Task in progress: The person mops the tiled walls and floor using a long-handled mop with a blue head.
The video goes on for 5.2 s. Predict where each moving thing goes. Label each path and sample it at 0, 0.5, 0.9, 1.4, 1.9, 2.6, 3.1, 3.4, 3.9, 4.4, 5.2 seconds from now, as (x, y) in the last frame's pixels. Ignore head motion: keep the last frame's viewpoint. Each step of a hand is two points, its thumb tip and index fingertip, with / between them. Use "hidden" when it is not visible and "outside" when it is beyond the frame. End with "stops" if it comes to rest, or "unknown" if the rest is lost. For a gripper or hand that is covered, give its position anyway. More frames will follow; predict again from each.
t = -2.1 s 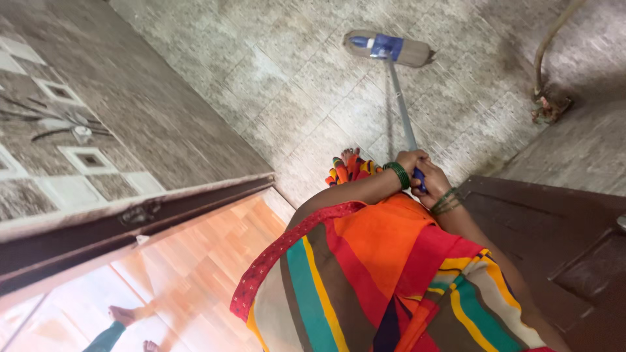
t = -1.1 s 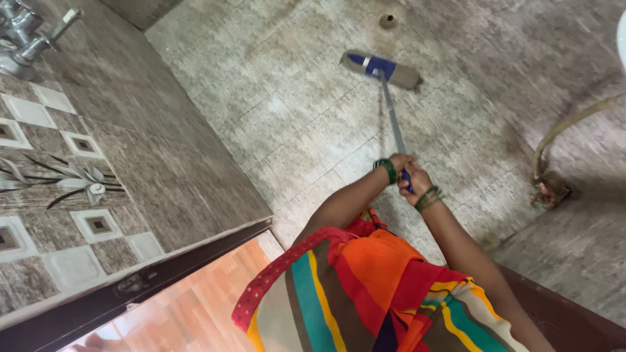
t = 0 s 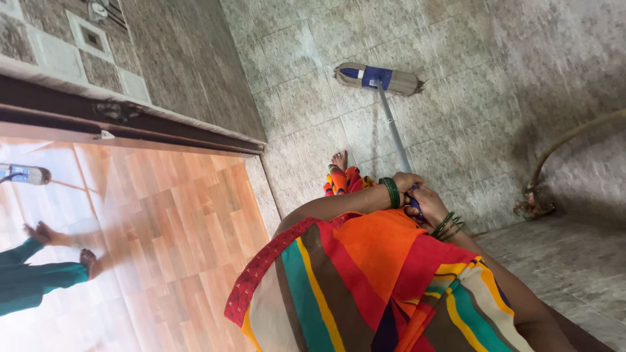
long-handled mop with blue head: (390, 119) (400, 66) (397, 43) (371, 113) (362, 123) (350, 61) (349, 135) (353, 152) (352, 112) (332, 79) (344, 152)
left hand: (423, 178)/(425, 184) (433, 117)/(431, 124) (418, 97)/(417, 107) (418, 165)/(422, 170) (414, 166)/(416, 175) (381, 108)/(384, 121) (404, 173)/(409, 179) (410, 182)/(415, 192) (396, 158)/(401, 166) (370, 118)/(372, 128) (395, 189)/(401, 196)
right hand: (411, 191)/(410, 190) (410, 134)/(413, 133) (391, 117)/(392, 116) (406, 186)/(405, 184) (403, 185)/(400, 186) (364, 132)/(364, 132) (398, 196)/(392, 190) (405, 205)/(402, 200) (384, 177)/(387, 176) (358, 137)/(360, 138) (387, 207)/(387, 207)

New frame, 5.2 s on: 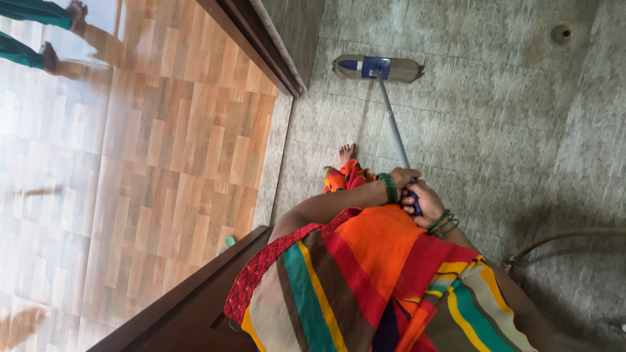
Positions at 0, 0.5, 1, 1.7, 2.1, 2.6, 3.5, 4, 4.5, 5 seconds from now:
long-handled mop with blue head: (389, 114) (399, 66) (396, 22) (383, 115) (386, 95) (393, 40) (400, 101) (412, 70) (430, 46) (416, 96)
left hand: (422, 171)/(424, 181) (421, 128)/(420, 137) (416, 75)/(416, 86) (424, 169)/(421, 179) (419, 152)/(417, 162) (419, 88)/(419, 99) (441, 159)/(436, 169) (434, 136)/(426, 145) (443, 115)/(433, 124) (438, 168)/(430, 176)
right hand: (409, 184)/(409, 184) (407, 139)/(408, 140) (395, 93)/(395, 96) (416, 182)/(414, 184) (412, 161)/(409, 160) (404, 104)/(404, 107) (429, 165)/(425, 170) (416, 141)/(415, 142) (420, 121)/(419, 122) (425, 171)/(422, 175)

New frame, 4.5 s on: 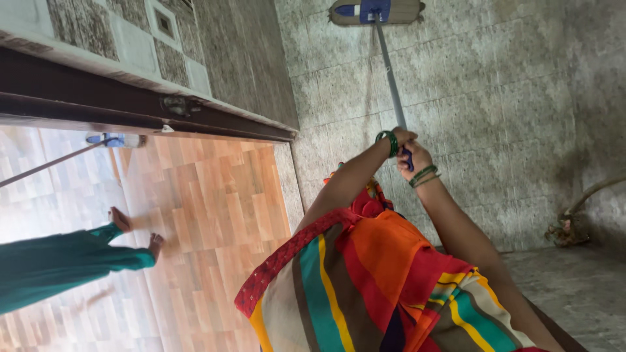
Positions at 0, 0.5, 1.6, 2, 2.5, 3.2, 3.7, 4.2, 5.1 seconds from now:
long-handled mop with blue head: (388, 68) (391, 121) (449, 45) (448, 72) (454, 163) (498, 76) (505, 58) (471, 160) (543, 104)
left hand: (424, 131)/(418, 140) (437, 185)/(431, 193) (468, 119)/(459, 126) (460, 161)/(451, 167) (459, 242)/(445, 245) (497, 158)/(482, 163) (492, 148)/(481, 154) (456, 245)/(443, 245) (509, 176)/(496, 177)
right hand: (405, 139)/(405, 141) (424, 190)/(423, 195) (446, 119)/(444, 123) (441, 162)/(441, 164) (452, 246)/(445, 250) (475, 156)/(472, 158) (473, 147)/(467, 150) (446, 243)/(439, 245) (491, 166)/(485, 163)

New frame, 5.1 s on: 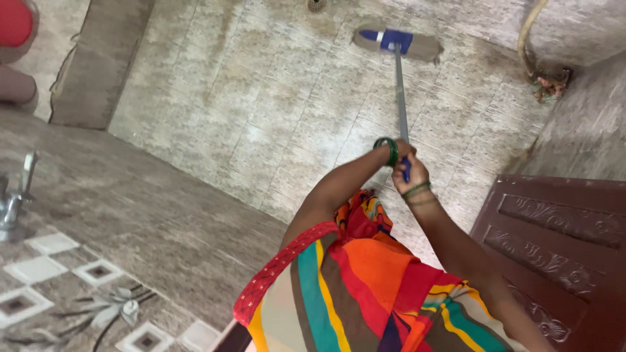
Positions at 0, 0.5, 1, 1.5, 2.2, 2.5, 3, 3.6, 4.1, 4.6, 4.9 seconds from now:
long-handled mop with blue head: (401, 90) (399, 89) (426, 169) (437, 140) (442, 95) (439, 142) (437, 210) (463, 163) (488, 145) (469, 210) (464, 244)
left hand: (423, 152)/(417, 158) (423, 155)/(416, 163) (441, 241)/(431, 247) (449, 210)/(435, 216) (449, 171)/(437, 176) (443, 220)/(432, 224) (440, 282)/(427, 286) (466, 229)/(453, 234) (488, 216)/(476, 221) (470, 286)/(458, 289) (463, 321)/(449, 325)
right hand: (411, 151)/(404, 153) (411, 154)/(405, 155) (432, 238)/(424, 241) (437, 208)/(429, 211) (435, 171)/(427, 171) (431, 216)/(422, 219) (435, 286)/(424, 287) (451, 222)/(443, 224) (471, 207)/(462, 211) (463, 287)/(453, 288) (458, 329)/(450, 327)

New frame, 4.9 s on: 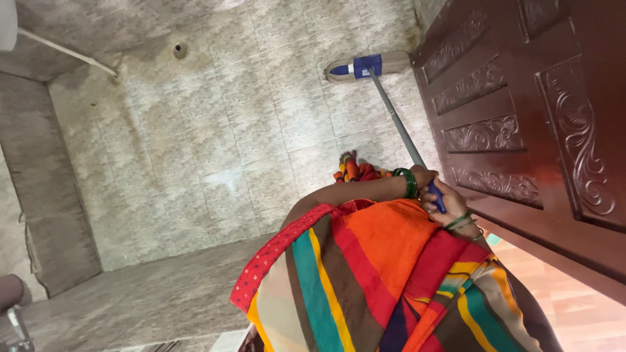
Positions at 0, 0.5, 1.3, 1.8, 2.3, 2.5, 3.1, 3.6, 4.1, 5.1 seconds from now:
long-handled mop with blue head: (391, 111) (400, 79) (384, 88) (386, 120) (378, 82) (368, 59) (364, 98) (358, 125) (330, 69) (345, 113)
left hand: (441, 172)/(434, 184) (435, 136)/(427, 147) (424, 145)/(418, 156) (428, 172)/(425, 183) (419, 131)/(416, 142) (407, 104)/(405, 116) (414, 149)/(414, 159) (419, 164)/(423, 172) (377, 102)/(382, 108) (390, 155)/(386, 147)
right hand: (437, 179)/(430, 182) (425, 138)/(420, 142) (418, 150)/(410, 156) (421, 180)/(416, 187) (409, 137)/(405, 143) (392, 110)/(387, 115) (409, 158)/(406, 165) (412, 181)/(411, 182) (367, 116)/(367, 121) (393, 157)/(395, 160)

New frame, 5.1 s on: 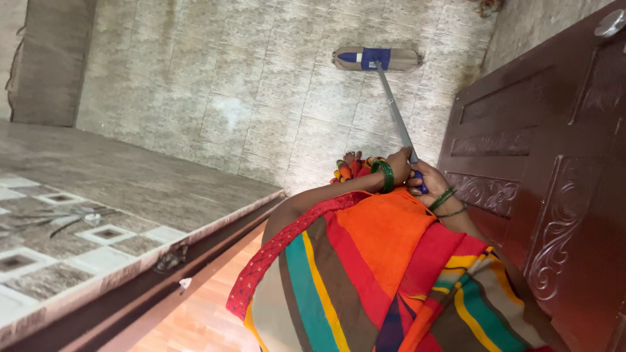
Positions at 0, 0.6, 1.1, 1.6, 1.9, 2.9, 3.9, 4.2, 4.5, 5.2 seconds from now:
long-handled mop with blue head: (392, 104) (384, 66) (378, 7) (373, 72) (365, 89) (335, 8) (326, 63) (311, 37) (296, 8) (303, 62)
left hand: (411, 162)/(411, 153) (405, 131)/(411, 127) (402, 61)/(403, 60) (414, 138)/(420, 128) (409, 143)/(413, 134) (375, 60)/(380, 48) (377, 105)/(379, 97) (357, 91)/(359, 76) (340, 43)/(342, 40) (369, 104)/(371, 94)
right hand: (414, 164)/(414, 168) (400, 133)/(404, 132) (394, 65)/(395, 62) (423, 131)/(418, 127) (413, 139)/(411, 136) (373, 67)/(375, 62) (371, 106)/(368, 98) (352, 90)/(352, 82) (339, 60)/(340, 53) (363, 107)/(364, 104)

